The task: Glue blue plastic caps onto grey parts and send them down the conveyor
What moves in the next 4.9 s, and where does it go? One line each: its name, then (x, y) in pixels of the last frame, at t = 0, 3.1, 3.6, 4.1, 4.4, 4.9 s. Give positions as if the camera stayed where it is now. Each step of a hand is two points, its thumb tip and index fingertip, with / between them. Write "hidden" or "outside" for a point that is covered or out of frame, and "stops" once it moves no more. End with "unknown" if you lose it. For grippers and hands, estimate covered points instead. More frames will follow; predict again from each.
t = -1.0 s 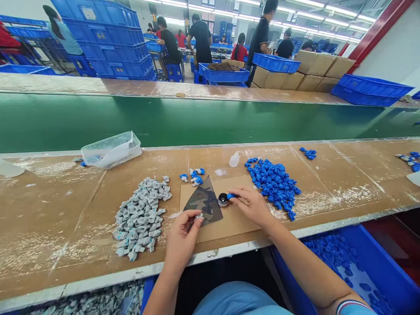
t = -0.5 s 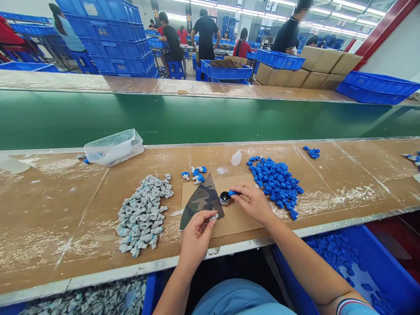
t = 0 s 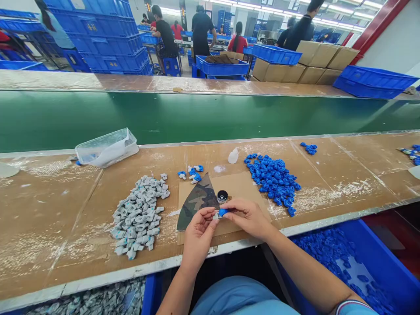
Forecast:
blue plastic cap: hidden hidden hidden (264, 202) (253, 203) (230, 190)

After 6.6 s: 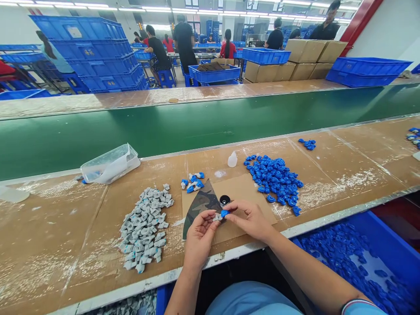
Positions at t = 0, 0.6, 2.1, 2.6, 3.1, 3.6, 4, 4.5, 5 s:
blue plastic cap: hidden hidden hidden hidden (263, 199) (232, 199) (230, 198) (230, 198) (231, 202)
grey plastic part: hidden hidden hidden hidden (195, 226) (205, 223) (209, 218) (210, 220) (214, 220)
left hand: (220, 221)/(215, 213) (223, 226)/(218, 218) (178, 221)/(176, 215) (172, 226)/(174, 219) (192, 221)/(192, 223) (202, 218)/(204, 218) (214, 221)/(209, 215) (215, 222)/(211, 217) (217, 224)/(212, 217)
right hand: (226, 214)/(223, 211) (225, 224)/(222, 221) unknown

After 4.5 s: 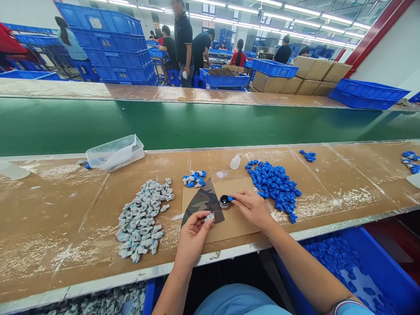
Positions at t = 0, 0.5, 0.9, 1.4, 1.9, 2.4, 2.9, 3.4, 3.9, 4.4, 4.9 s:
blue plastic cap: (230, 199) (232, 202) (219, 222) (220, 220) hidden hidden hidden hidden hidden hidden hidden
grey plastic part: (209, 217) (212, 218) (215, 224) (216, 224) hidden hidden hidden hidden hidden hidden hidden
blue plastic cap: hidden hidden hidden hidden (262, 195) (261, 197) (249, 199) (232, 198) (230, 199) (222, 217) (220, 223)
grey plastic part: hidden hidden hidden hidden hidden hidden (187, 211) (209, 217) (212, 219) (216, 221) (217, 226)
left hand: (214, 220)/(210, 215) (216, 222)/(211, 215) (218, 227)/(216, 218) (220, 226)/(215, 217) (195, 186)/(191, 184) (167, 206)/(169, 204) (189, 213)/(186, 210) (213, 217)/(211, 213) (215, 221)/(212, 218) (217, 225)/(214, 217) (218, 227)/(212, 218)
right hand: (235, 199)/(226, 195) (233, 205)/(227, 198) (221, 223)/(215, 220) (220, 226)/(215, 219) (259, 195)/(255, 194) (259, 197)/(255, 195) (248, 202)/(243, 196) (234, 199)/(228, 196) (233, 200)/(225, 197) (223, 220)/(218, 216) (220, 227)/(216, 223)

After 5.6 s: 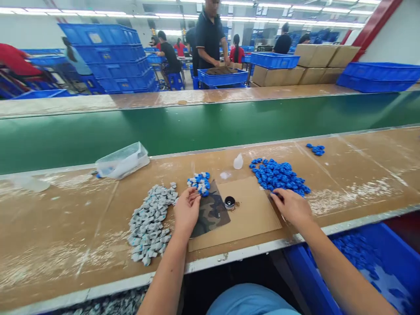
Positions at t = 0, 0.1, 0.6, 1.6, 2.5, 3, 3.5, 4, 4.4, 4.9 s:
blue plastic cap: (221, 204) (220, 200) (218, 189) stops
grey plastic part: (218, 203) (218, 198) (216, 185) stops
blue plastic cap: hidden hidden (268, 197) (236, 200) (231, 213) (225, 224) (208, 202) hidden hidden hidden
grey plastic part: hidden hidden hidden (219, 219) (222, 221) (221, 227) (204, 205) hidden hidden hidden
blue plastic cap: hidden hidden hidden hidden hidden hidden hidden hidden (267, 189) (238, 199)
left hand: (197, 196)/(195, 191) (186, 194)/(188, 189) (172, 190)/(179, 192) (221, 223)/(221, 214) (222, 224)/(219, 216) (223, 227)/(219, 219) (210, 206)/(202, 202) (178, 198)/(179, 192) (176, 205)/(181, 204) (204, 213)/(203, 206)
right hand: (272, 194)/(270, 195) (269, 196)/(266, 196) (267, 199)/(261, 197) (238, 202)/(231, 199) (232, 215)/(227, 211) (225, 226)/(222, 223) (262, 190)/(257, 188) (269, 190)/(265, 187) (268, 191)/(265, 187) (239, 200)/(234, 198)

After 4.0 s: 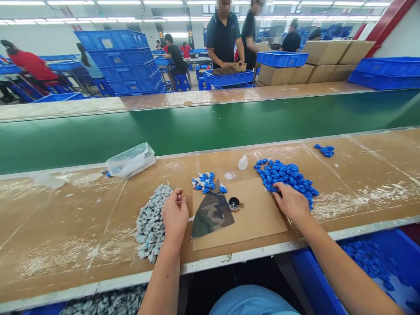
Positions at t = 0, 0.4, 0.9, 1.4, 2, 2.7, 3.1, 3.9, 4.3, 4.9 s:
blue plastic cap: hidden (274, 190) (243, 200) (239, 200) (241, 207) (230, 224) (225, 214) hidden hidden hidden
grey plastic part: hidden hidden (207, 210) (221, 217) (227, 221) (227, 227) (220, 218) hidden hidden hidden
blue plastic cap: hidden hidden hidden hidden hidden hidden hidden (263, 187) (253, 195) (239, 200)
left hand: (184, 197)/(185, 191) (181, 204)/(187, 203) (209, 212)/(208, 206) (225, 221)/(222, 213) (229, 224)/(224, 216) (230, 228)/(225, 220) (223, 219)/(217, 212) (177, 205)/(181, 200) (178, 204)/(183, 202) (212, 216)/(209, 214)
right hand: (276, 192)/(272, 188) (274, 193)/(272, 189) (244, 201)/(239, 199) (241, 201)/(234, 199) (241, 209)/(238, 205) (231, 226)/(229, 223) (248, 208)/(243, 205) (264, 190)/(262, 187) (254, 197)/(250, 192) (241, 201)/(236, 199)

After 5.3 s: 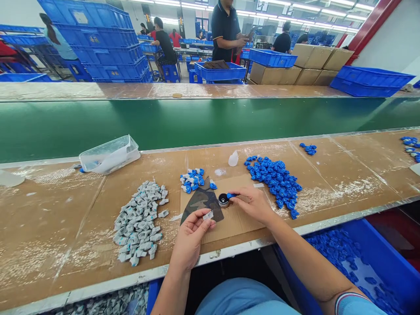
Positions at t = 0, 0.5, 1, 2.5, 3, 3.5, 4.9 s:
blue plastic cap: (230, 196) (222, 213) (222, 221) (192, 201) stops
grey plastic part: (208, 216) (216, 217) (217, 224) (186, 202) stops
blue plastic cap: hidden hidden hidden (262, 187) (235, 196) (229, 197) (222, 216)
grey plastic part: hidden hidden hidden (165, 214) (203, 213) (215, 216) (219, 219)
left hand: (213, 218)/(209, 212) (217, 219)/(214, 214) (222, 225)/(220, 222) (162, 218)/(165, 213) (206, 217)/(203, 211) (218, 219)/(217, 212) (220, 219)/(215, 211)
right hand: (232, 197)/(226, 195) (224, 215)/(219, 210) (222, 224)/(218, 223) (261, 188)/(259, 185) (239, 198)/(232, 195) (232, 198)/(225, 196) (225, 219)/(219, 215)

